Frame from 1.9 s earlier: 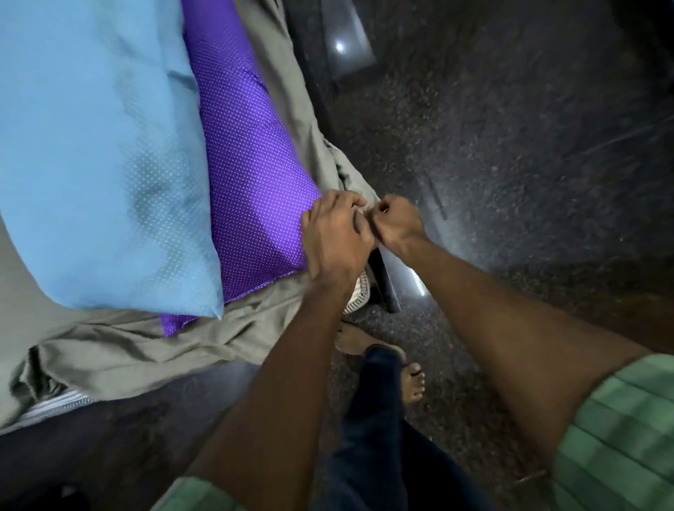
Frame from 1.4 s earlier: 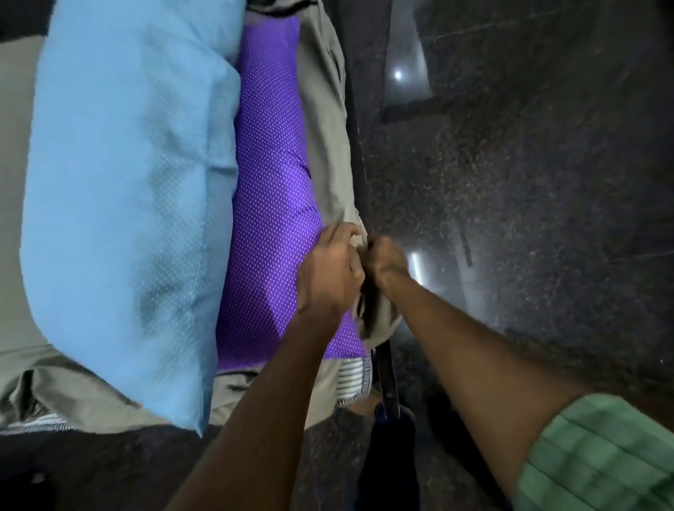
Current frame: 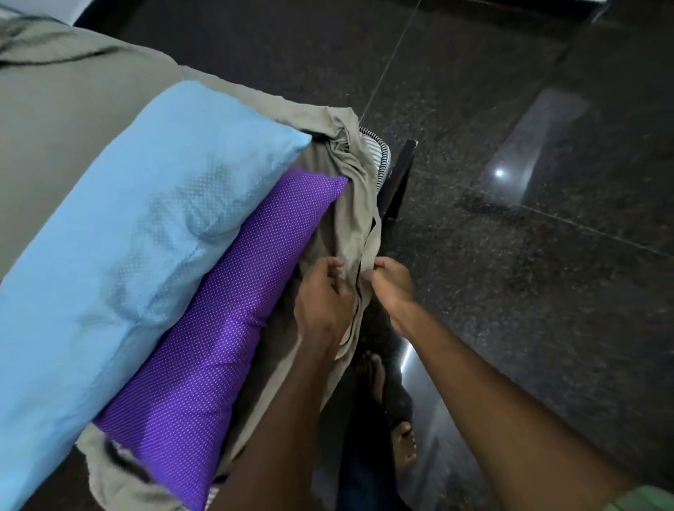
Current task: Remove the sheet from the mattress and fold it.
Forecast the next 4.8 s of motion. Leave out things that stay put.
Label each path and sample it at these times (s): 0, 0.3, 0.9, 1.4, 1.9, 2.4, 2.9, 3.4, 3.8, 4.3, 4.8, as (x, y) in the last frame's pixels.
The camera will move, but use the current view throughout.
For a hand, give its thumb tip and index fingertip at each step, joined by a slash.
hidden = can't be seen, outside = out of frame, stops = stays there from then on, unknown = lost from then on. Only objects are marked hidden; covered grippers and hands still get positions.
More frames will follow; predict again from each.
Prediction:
olive-grey bed sheet: (84, 116) (142, 67) (186, 31) (163, 54) (151, 71) (130, 28) (104, 74) (60, 112) (44, 121) (8, 99) outside
left hand: (340, 278)/(342, 262) (360, 217)/(361, 208) (345, 104)/(333, 113) (335, 98)/(338, 105) (296, 85)/(295, 101) (267, 50)/(250, 70) (249, 67)/(246, 80) (164, 77)/(155, 83) (114, 69)/(110, 73) (71, 51)/(67, 52) (11, 65)/(6, 63)
right hand: (364, 276)/(361, 273) (383, 214)/(378, 211) (372, 131)/(377, 134) (321, 109)/(326, 117) (333, 93)/(324, 103) (255, 44)/(245, 43) (217, 64)/(219, 58) (146, 66)/(140, 60) (104, 66)/(100, 67) (74, 50)/(70, 51) (9, 56)/outside

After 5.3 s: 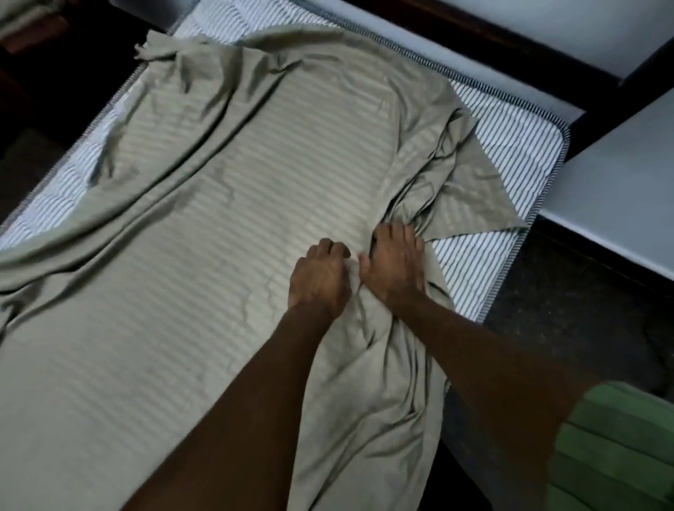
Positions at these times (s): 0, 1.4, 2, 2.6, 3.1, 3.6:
olive-grey bed sheet: (242, 263) (200, 308) (89, 444) (63, 509) outside outside
left hand: (343, 269)/(344, 252) (236, 274)/(241, 261) (110, 401)/(106, 390) (90, 430)/(82, 391) (31, 494)/(23, 473) outside
right hand: (363, 256)/(382, 236) (251, 349)/(257, 325) (123, 470)/(163, 435) (73, 477)/(99, 424) outside outside

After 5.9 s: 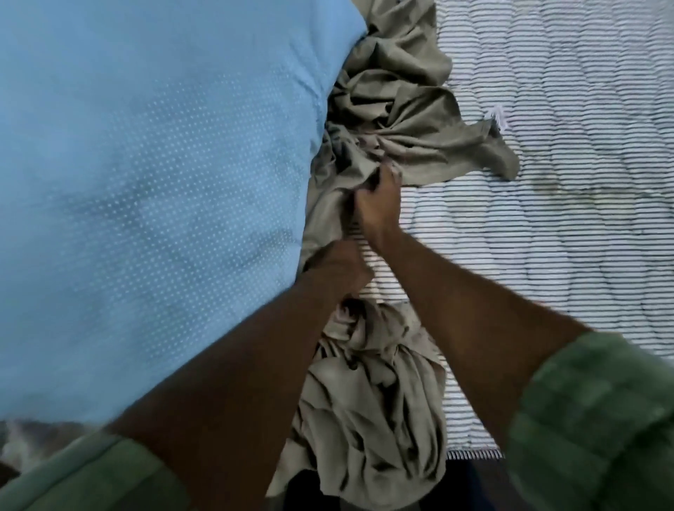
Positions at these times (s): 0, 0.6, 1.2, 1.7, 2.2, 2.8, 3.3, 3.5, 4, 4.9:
olive-grey bed sheet: (348, 211) (339, 263) (308, 236) stops
light blue pillow: (158, 190) (158, 190) (213, 176) (219, 182) (220, 196) (224, 188) (269, 197) (355, 171) (560, 155) (626, 174)
purple dotted pillow: outside outside outside outside outside outside outside outside outside (504, 139)
right hand: (356, 176)/(363, 168) (328, 184)/(325, 193) (211, 216)/(281, 207) (151, 163)/(262, 182) (140, 180)/(236, 204) (180, 192)/(239, 203) (254, 177)/(331, 206) (488, 120)/(493, 175) outside (652, 215)/outside

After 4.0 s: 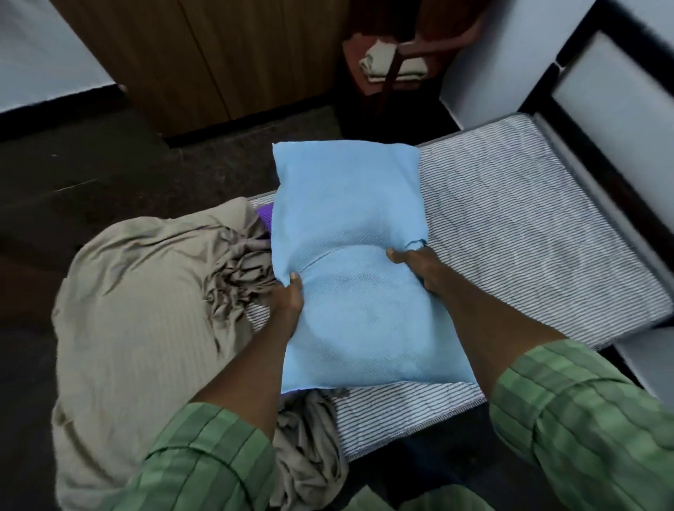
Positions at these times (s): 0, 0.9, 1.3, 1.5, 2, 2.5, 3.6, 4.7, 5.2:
olive-grey bed sheet: (158, 337) (158, 337) (149, 361) (161, 353) (143, 345) (153, 323) (130, 380) (119, 417) (139, 402)
light blue pillow: (358, 263) (389, 265) (427, 218) stops
purple dotted pillow: (265, 216) (313, 277) (322, 300) stops
left hand: (295, 272)/(291, 282) (308, 336)/(309, 341) (236, 389)/(242, 385) (237, 383)/(245, 373) (201, 362)/(197, 340) (184, 335)/(167, 317) (112, 420)/(113, 419) (108, 465)/(118, 458) (113, 400)/(112, 398)
right hand: (382, 253)/(399, 252) (331, 317)/(347, 291) (248, 395)/(269, 377) (252, 392)/(280, 387) (242, 347)/(250, 345) (190, 306)/(200, 293) (139, 417)/(166, 377) (135, 424)/(152, 413) (116, 391)/(128, 380)

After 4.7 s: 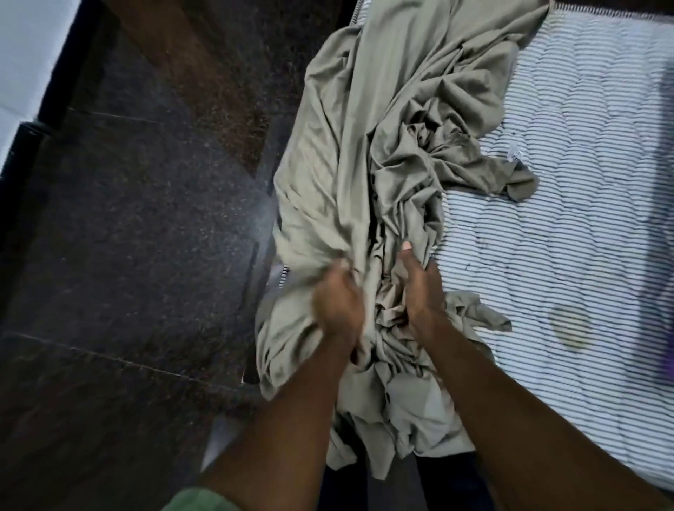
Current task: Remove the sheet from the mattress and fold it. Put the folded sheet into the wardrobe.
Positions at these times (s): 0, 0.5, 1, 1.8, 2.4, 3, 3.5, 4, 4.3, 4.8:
olive-grey bed sheet: (379, 221) (399, 217) (405, 221) (403, 220) (462, 194) (458, 200) (471, 185) (656, 173) hidden outside
left hand: (346, 271)/(351, 270) (372, 194)/(353, 194) (357, 259)/(346, 270) (354, 293)/(319, 267) (391, 267)/(367, 243) (381, 286)/(370, 294) (275, 308)/(300, 292) (486, 401)/(519, 265) (631, 297)/(620, 265) unknown
right hand: (404, 242)/(407, 242) (400, 182)/(400, 181) (416, 249)/(419, 246) (434, 320)/(483, 303) (505, 275)/(547, 258) (389, 335)/(390, 292) (430, 328)/(444, 308) (524, 395)/(480, 366) outside unknown

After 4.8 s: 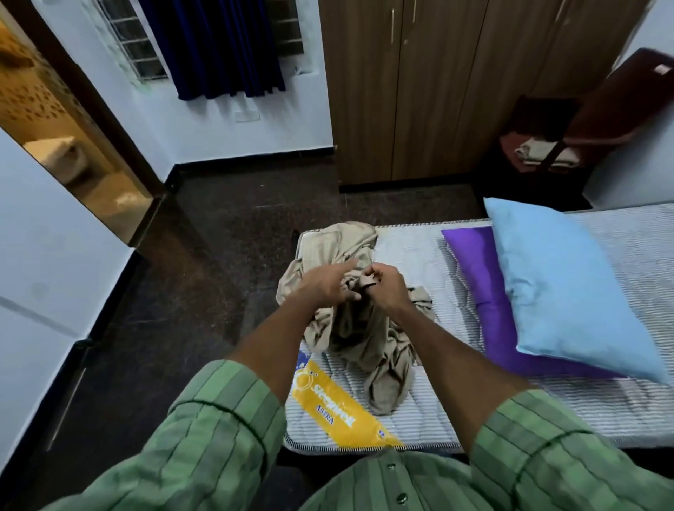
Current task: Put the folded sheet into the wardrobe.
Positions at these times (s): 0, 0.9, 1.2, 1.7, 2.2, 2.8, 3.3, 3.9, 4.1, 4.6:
olive-grey bed sheet: (353, 311) (365, 275) (362, 278) (358, 273) (357, 272) (362, 260) (374, 271) (380, 285) (378, 290) (379, 275)
left hand: (358, 294)/(356, 260) (377, 170)/(368, 163) (369, 174)/(365, 174) (371, 148)/(363, 156) (362, 147)/(345, 128) (338, 114)/(344, 123) (398, 142)/(396, 146) (419, 172)/(415, 165) (413, 178)/(404, 180) (359, 131)/(360, 135)
right hand: (359, 285)/(362, 283) (380, 163)/(377, 167) (367, 150)/(371, 158) (384, 194)/(380, 192) (417, 172)/(409, 172) (433, 188)/(427, 187) (427, 149)/(421, 137) (414, 173)/(419, 178) (415, 187)/(416, 176) (422, 181)/(447, 181)

